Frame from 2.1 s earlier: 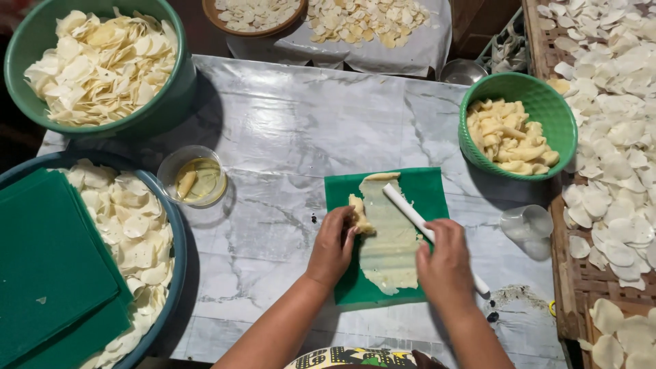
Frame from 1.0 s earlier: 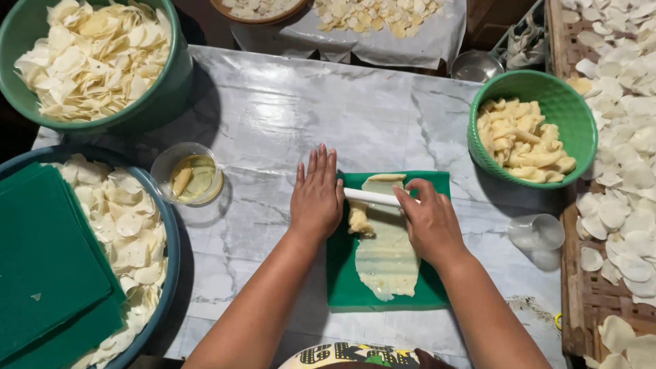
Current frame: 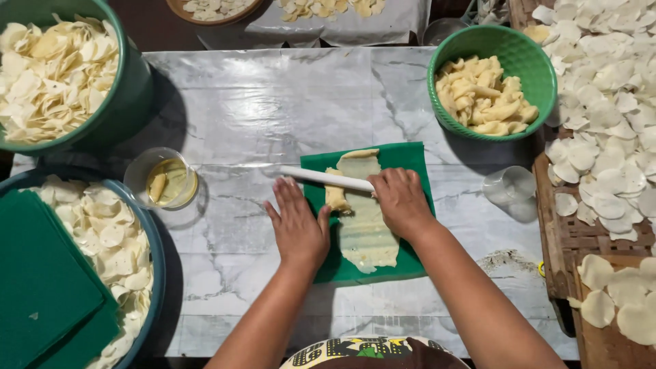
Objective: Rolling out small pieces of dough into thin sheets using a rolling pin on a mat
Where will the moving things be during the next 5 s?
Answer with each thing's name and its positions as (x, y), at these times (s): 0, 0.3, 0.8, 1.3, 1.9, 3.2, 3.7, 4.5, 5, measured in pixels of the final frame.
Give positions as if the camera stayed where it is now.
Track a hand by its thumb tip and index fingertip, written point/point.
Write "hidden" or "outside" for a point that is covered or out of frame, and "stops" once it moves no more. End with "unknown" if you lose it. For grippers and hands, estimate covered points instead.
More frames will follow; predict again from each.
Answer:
white rolling pin: (338, 181) (354, 177) (369, 194) (370, 190) (380, 197) (366, 195) (361, 210) (365, 200) (372, 193)
thin dough sheet: (366, 215) (366, 215) (380, 222) (382, 226) (379, 228) (381, 219) (380, 221) (374, 222) (376, 216)
small dough lump: (336, 194) (336, 194) (355, 198) (358, 196) (356, 197) (355, 200) (355, 197) (352, 198) (358, 191)
left hand: (329, 208)/(293, 182) (334, 216)/(316, 186) (335, 180)/(329, 152) (338, 165)/(332, 136) (333, 181)/(324, 152) (335, 180)/(328, 147) (333, 198)/(327, 166) (337, 169)/(323, 137) (347, 162)/(340, 128)
right hand: (373, 193)/(371, 180) (393, 200)/(388, 184) (396, 209)/(388, 184) (384, 192)/(403, 161) (392, 207)/(397, 181) (394, 210)/(388, 186) (403, 225)/(387, 204) (372, 204)/(380, 174) (368, 196)/(380, 166)

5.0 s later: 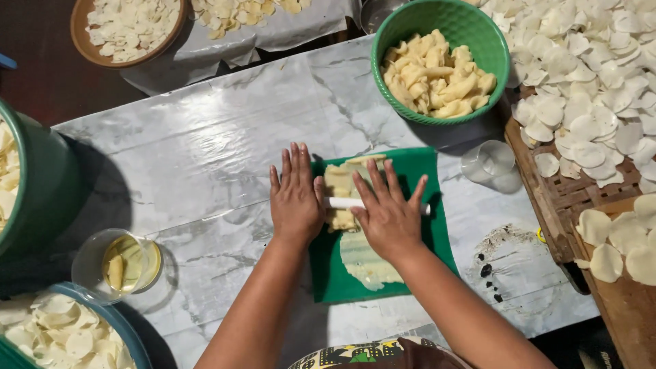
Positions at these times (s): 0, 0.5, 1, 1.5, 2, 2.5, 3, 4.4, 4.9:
white rolling pin: (354, 204) (359, 202) (369, 187) (369, 191) (396, 208) (387, 241) (391, 238) (387, 240) (390, 235)
thin dough sheet: (363, 225) (362, 210) (380, 232) (378, 232) (402, 242) (397, 246) (398, 236) (397, 249) (401, 251)
small dough lump: (339, 205) (337, 192) (351, 217) (351, 217) (380, 221) (382, 220) (381, 214) (381, 224) (378, 234)
left hand: (320, 180)/(303, 147) (341, 242)/(309, 214) (354, 262)/(330, 230) (354, 262)/(332, 228) (374, 261)/(344, 221) (366, 219)/(358, 182) (358, 223)/(351, 183) (364, 213)/(352, 176) (361, 208)/(350, 174)
right hand: (350, 208)/(353, 175) (369, 220)/(380, 182) (331, 158)/(334, 124) (329, 171)/(337, 133) (421, 228)/(416, 210) (398, 255)/(396, 229) (399, 247)/(417, 217) (409, 240)/(434, 212) (413, 239)/(427, 207)

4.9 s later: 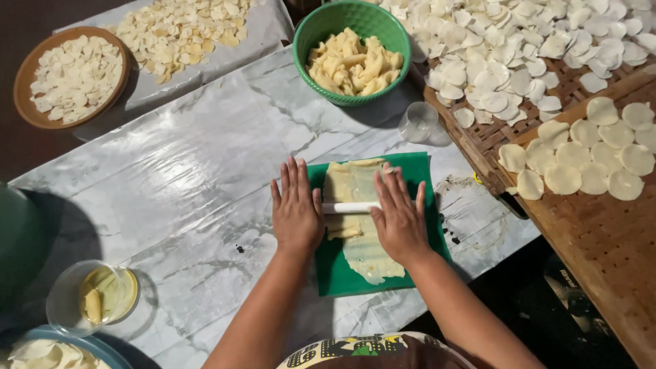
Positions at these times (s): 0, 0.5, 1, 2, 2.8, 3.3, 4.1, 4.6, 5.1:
white rolling pin: (351, 208) (345, 193) (350, 192) (353, 199) (355, 212) (355, 221) (355, 245) (347, 216) (370, 211)
green plastic mat: (375, 223) (375, 223) (375, 223) (375, 223) (375, 223) (375, 223) (385, 242) (390, 221) (398, 199)
thin dough sheet: (364, 220) (369, 226) (367, 222) (370, 217) (369, 212) (369, 213) (368, 234) (370, 213) (385, 198)
left hand: (318, 191)/(301, 163) (314, 145)/(293, 119) (315, 154)/(292, 125) (317, 173)/(292, 147) (332, 196)/(314, 165) (328, 184)/(314, 153) (333, 212)/(320, 180) (356, 249)/(339, 210) (350, 203)/(339, 167)
right hand: (372, 206)/(376, 174) (354, 165)/(370, 130) (374, 201)/(367, 181) (368, 186)/(376, 153) (374, 205)/(390, 178) (379, 198)/(391, 173) (368, 240)/(389, 238) (378, 239)/(381, 231) (391, 212)/(400, 193)

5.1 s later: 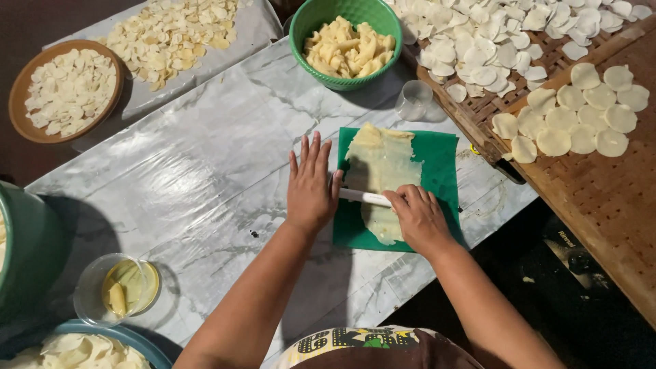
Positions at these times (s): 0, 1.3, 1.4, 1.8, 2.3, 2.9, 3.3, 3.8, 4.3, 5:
white rolling pin: (369, 198) (366, 211) (369, 217) (377, 175) (371, 170) (368, 192) (368, 203) (368, 205) (370, 230) (377, 190)
thin dough sheet: (382, 184) (380, 183) (381, 182) (382, 171) (379, 174) (374, 179) (376, 179) (374, 171) (382, 173) (379, 175)
left hand: (349, 193)/(334, 158) (341, 195)/(329, 164) (336, 215)/(330, 180) (332, 171)/(344, 144) (344, 137)/(325, 111) (331, 163)/(318, 131) (339, 184)/(326, 151) (340, 167)/(322, 140) (340, 229)/(328, 196) (339, 191)/(335, 160)
right hand: (390, 198)/(397, 178) (385, 209)/(397, 179) (385, 225)/(391, 196) (402, 186)/(395, 171) (395, 149)/(407, 124) (398, 170)/(408, 147) (388, 197)/(396, 169) (390, 174)/(400, 149) (393, 234)/(398, 204) (390, 209)/(399, 176)

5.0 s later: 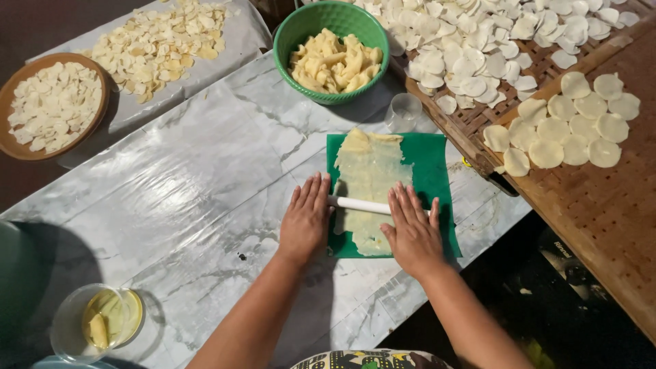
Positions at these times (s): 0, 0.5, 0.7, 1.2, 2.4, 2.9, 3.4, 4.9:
white rolling pin: (369, 207) (362, 198) (367, 209) (364, 225) (364, 152) (361, 155) (363, 175) (372, 171)
green plastic mat: (391, 196) (391, 196) (391, 196) (391, 196) (387, 196) (381, 189) (388, 208) (398, 233)
thin dough sheet: (371, 192) (369, 191) (374, 197) (374, 187) (369, 195) (365, 191) (369, 206) (380, 229)
left hand: (331, 208)/(326, 177) (335, 186)/(323, 156) (332, 183)/(307, 152) (331, 215)/(318, 185) (334, 147)/(319, 123) (322, 263)/(321, 244) (344, 264)/(356, 249) (342, 296)/(348, 269)
right hand: (383, 225)/(391, 192) (378, 201)/(385, 170) (396, 190)/(398, 170) (384, 227)/(394, 195) (366, 182)/(372, 149) (378, 178)/(371, 152) (382, 191)/(374, 173) (409, 179)/(397, 165)

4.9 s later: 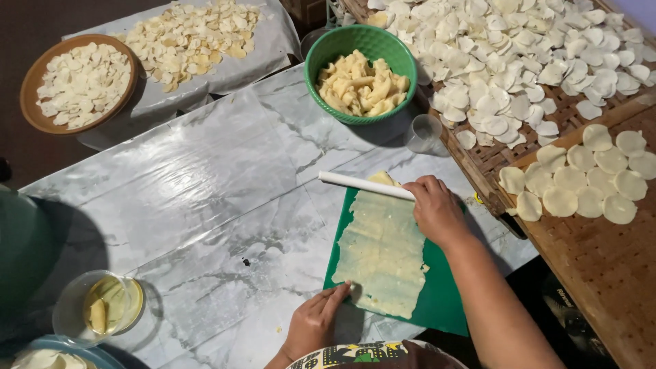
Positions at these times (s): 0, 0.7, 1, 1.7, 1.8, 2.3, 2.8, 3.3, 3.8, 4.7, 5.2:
white rolling pin: (381, 189) (400, 210) (397, 194) (398, 173) (398, 173) (400, 175) (420, 200) (410, 192) (402, 226) stops
green plastic mat: (399, 253) (392, 250) (391, 252) (391, 252) (391, 252) (391, 252) (386, 251) (381, 234) (391, 238) stops
thin dough sheet: (382, 247) (382, 242) (379, 246) (377, 247) (377, 249) (374, 247) (375, 245) (367, 229) (374, 233) (384, 233) (384, 233)
torn dough scrap: hidden hidden hidden hidden hidden hidden (386, 170) (386, 170) (386, 170) (395, 157) (424, 152)
left hand: (337, 308)/(346, 282) (341, 235)/(342, 208) (362, 179)/(348, 157) (356, 162)/(342, 140) (356, 157)/(341, 135) (360, 154)/(340, 131) (363, 316)/(338, 249) (365, 300)/(329, 242) (364, 301)/(335, 249) (362, 297)/(332, 251) (359, 289)/(332, 250)
right hand: (416, 202)/(406, 186) (398, 224)/(409, 191) (394, 198)/(411, 165) (393, 189)/(412, 161) (391, 182)/(412, 157) (392, 179)/(412, 153) (456, 223)/(456, 205) (429, 227)/(436, 214) (399, 193)/(399, 170) (402, 157)/(404, 154) (435, 151)/(436, 145)

